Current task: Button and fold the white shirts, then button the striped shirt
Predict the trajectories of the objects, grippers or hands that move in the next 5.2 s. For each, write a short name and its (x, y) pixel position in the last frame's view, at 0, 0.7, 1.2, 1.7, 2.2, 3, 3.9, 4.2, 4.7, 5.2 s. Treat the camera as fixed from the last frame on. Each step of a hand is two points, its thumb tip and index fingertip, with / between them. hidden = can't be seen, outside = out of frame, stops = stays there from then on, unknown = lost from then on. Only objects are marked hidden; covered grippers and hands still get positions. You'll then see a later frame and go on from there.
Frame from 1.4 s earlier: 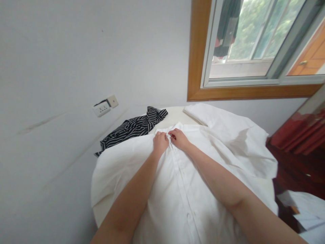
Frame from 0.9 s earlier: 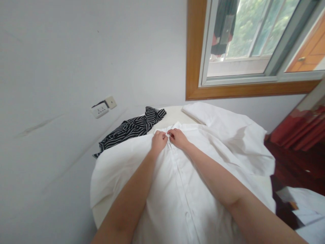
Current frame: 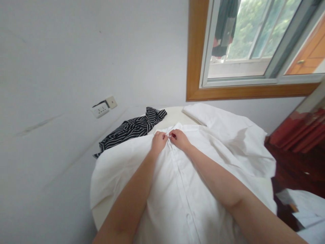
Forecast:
left hand: (165, 136)/(166, 135) (166, 136)/(167, 135) (157, 134)/(155, 132) (162, 135)/(163, 132) (159, 130)/(160, 129) (164, 136)/(163, 132) (165, 135)/(162, 129) (165, 136)/(166, 133) (170, 145)/(171, 145) (172, 147)/(171, 147)
right hand: (171, 137)/(170, 136) (171, 136)/(171, 136) (172, 136)/(171, 136) (172, 137)/(169, 136) (172, 138)/(169, 137) (172, 137)/(170, 133) (174, 135)/(172, 130) (176, 136)/(173, 132) (174, 150)/(176, 147) (177, 148)/(177, 150)

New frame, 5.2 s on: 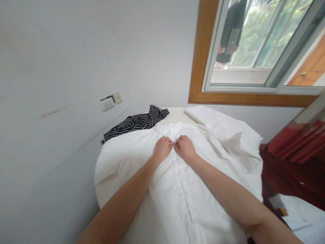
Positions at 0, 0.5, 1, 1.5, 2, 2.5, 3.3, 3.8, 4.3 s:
right hand: (177, 145)/(177, 147) (175, 142)/(174, 144) (175, 143)/(173, 144) (174, 144)/(172, 144) (175, 144)/(170, 145) (173, 143)/(171, 143) stops

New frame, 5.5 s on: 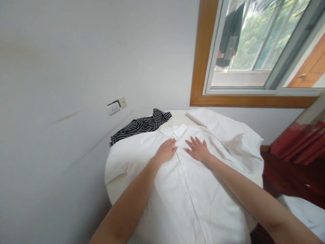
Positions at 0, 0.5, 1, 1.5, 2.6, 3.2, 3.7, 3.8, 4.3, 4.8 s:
left hand: (176, 147)/(177, 141) (177, 148)/(178, 141) (171, 144)/(172, 139) (171, 144)/(171, 138) stops
right hand: (185, 149)/(186, 141) (184, 148)/(184, 139) (177, 144)/(174, 139) (174, 136)/(175, 136) (175, 142)/(171, 138) (186, 149)/(184, 143) (181, 134)/(179, 129) (181, 133)/(179, 129) (179, 139)/(177, 132) (177, 139)/(178, 133)

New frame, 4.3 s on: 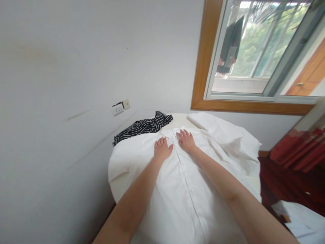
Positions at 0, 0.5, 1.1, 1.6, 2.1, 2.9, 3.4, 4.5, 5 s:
left hand: (172, 145)/(166, 138) (171, 144)/(171, 138) (170, 143)/(166, 139) (169, 150)/(166, 144) (170, 148)/(172, 146) (178, 159)/(179, 159) stops
right hand: (180, 140)/(178, 134) (178, 141)/(179, 135) (189, 145)/(190, 140) (190, 146)/(192, 140) (189, 145)/(189, 140) (186, 161)/(182, 160) (181, 164)/(183, 160) (181, 160)/(182, 163) (182, 160)/(180, 162)

